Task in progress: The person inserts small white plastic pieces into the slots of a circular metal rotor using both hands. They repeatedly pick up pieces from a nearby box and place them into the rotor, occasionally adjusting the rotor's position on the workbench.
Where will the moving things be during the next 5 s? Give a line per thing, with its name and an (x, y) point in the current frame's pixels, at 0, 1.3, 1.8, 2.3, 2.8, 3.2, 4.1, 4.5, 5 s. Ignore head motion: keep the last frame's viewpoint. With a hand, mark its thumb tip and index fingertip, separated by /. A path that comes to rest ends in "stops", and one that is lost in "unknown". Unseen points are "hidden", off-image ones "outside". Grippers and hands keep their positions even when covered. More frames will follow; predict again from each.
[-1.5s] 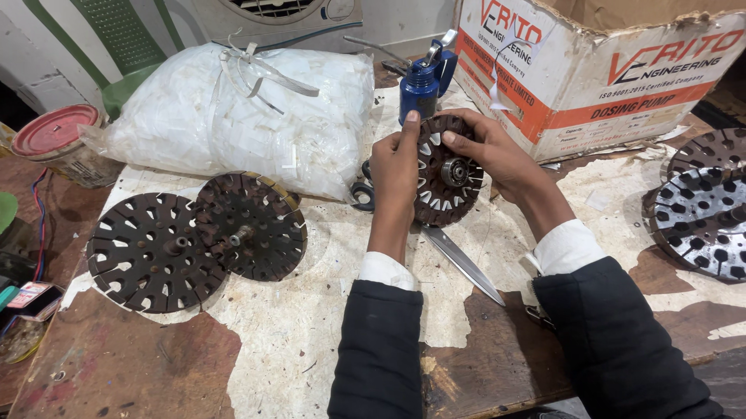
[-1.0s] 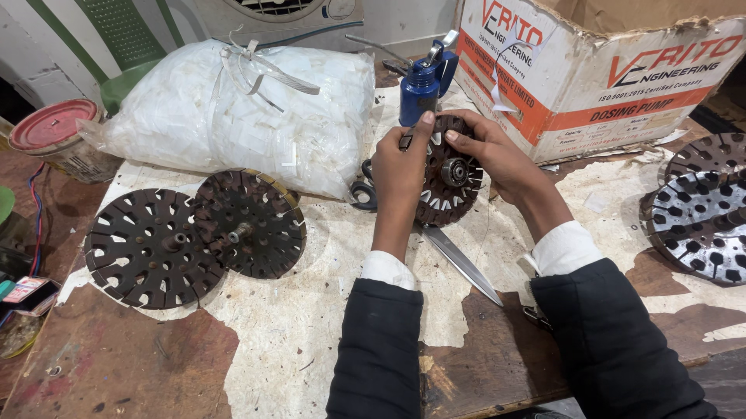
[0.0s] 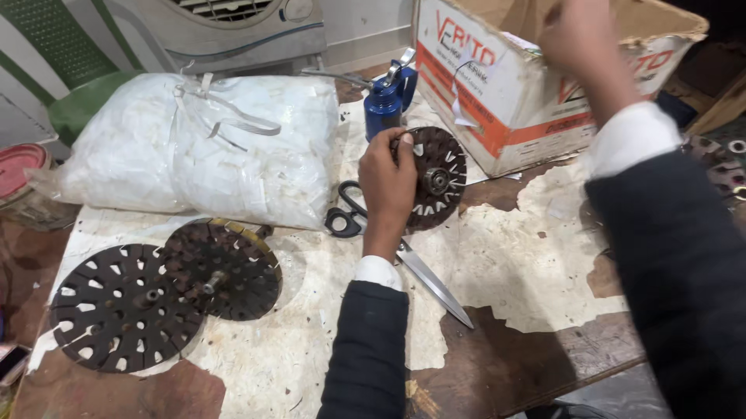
small white plastic piece: hidden hidden hidden (457, 142) (438, 157) (425, 170) (412, 152) (416, 149) (420, 146)
small white plastic piece: hidden hidden hidden (467, 135) (472, 147) (462, 152) (452, 151) stops
left hand: (406, 135)/(403, 134) (412, 133)/(408, 132) (415, 134)/(408, 132) (409, 137)/(404, 134) (391, 157)/(405, 125) (418, 163)/(418, 157) (405, 154)/(405, 154) (408, 152)/(406, 144) (408, 148)/(408, 138)
right hand: (543, 19)/(539, 5) (503, 59)/(521, 56) outside/(513, 31) (456, 134)/(449, 134) (450, 157)/(435, 153) (431, 163)/(426, 163) (426, 153)/(420, 157) (430, 149)/(422, 146) (430, 149)/(421, 136)

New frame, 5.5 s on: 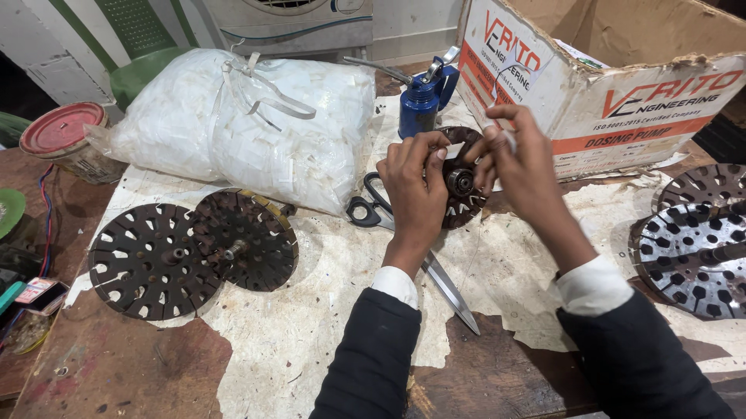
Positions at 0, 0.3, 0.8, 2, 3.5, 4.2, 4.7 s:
small white plastic piece: (509, 140) (511, 162) (513, 197) stops
left hand: (441, 150)/(445, 145) (443, 151)/(445, 146) (451, 157)/(455, 149) (445, 153)/(447, 142) (423, 150)/(429, 139) (418, 152)/(423, 144) (408, 156)/(413, 146)
right hand: (488, 132)/(484, 124) (512, 210)/(518, 203) (490, 157)/(482, 148) (459, 176)/(463, 147) (461, 147)/(465, 148) (447, 155)/(458, 147) (453, 159)/(446, 133)

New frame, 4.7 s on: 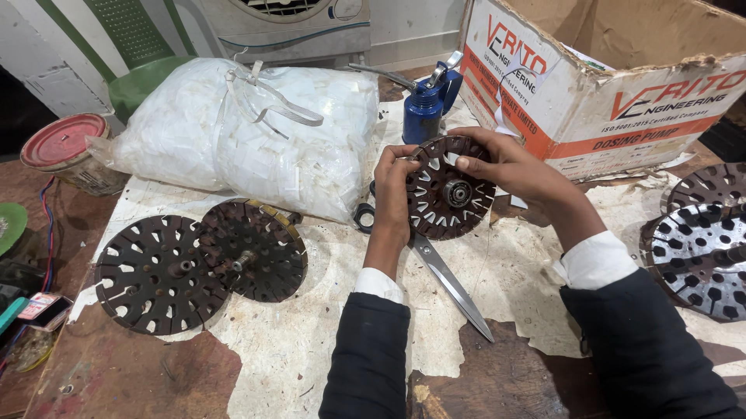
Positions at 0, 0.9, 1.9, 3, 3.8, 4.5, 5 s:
left hand: (412, 161)/(417, 151) (453, 166)/(432, 152) (434, 149)/(434, 148) (427, 147)/(439, 149) (424, 144)/(438, 149) stops
right hand: (457, 163)/(449, 137) (455, 152)/(445, 141) (460, 153)/(448, 140) (455, 150)/(446, 139) (447, 153)/(447, 133) (449, 153)/(442, 134) (443, 155)/(442, 136)

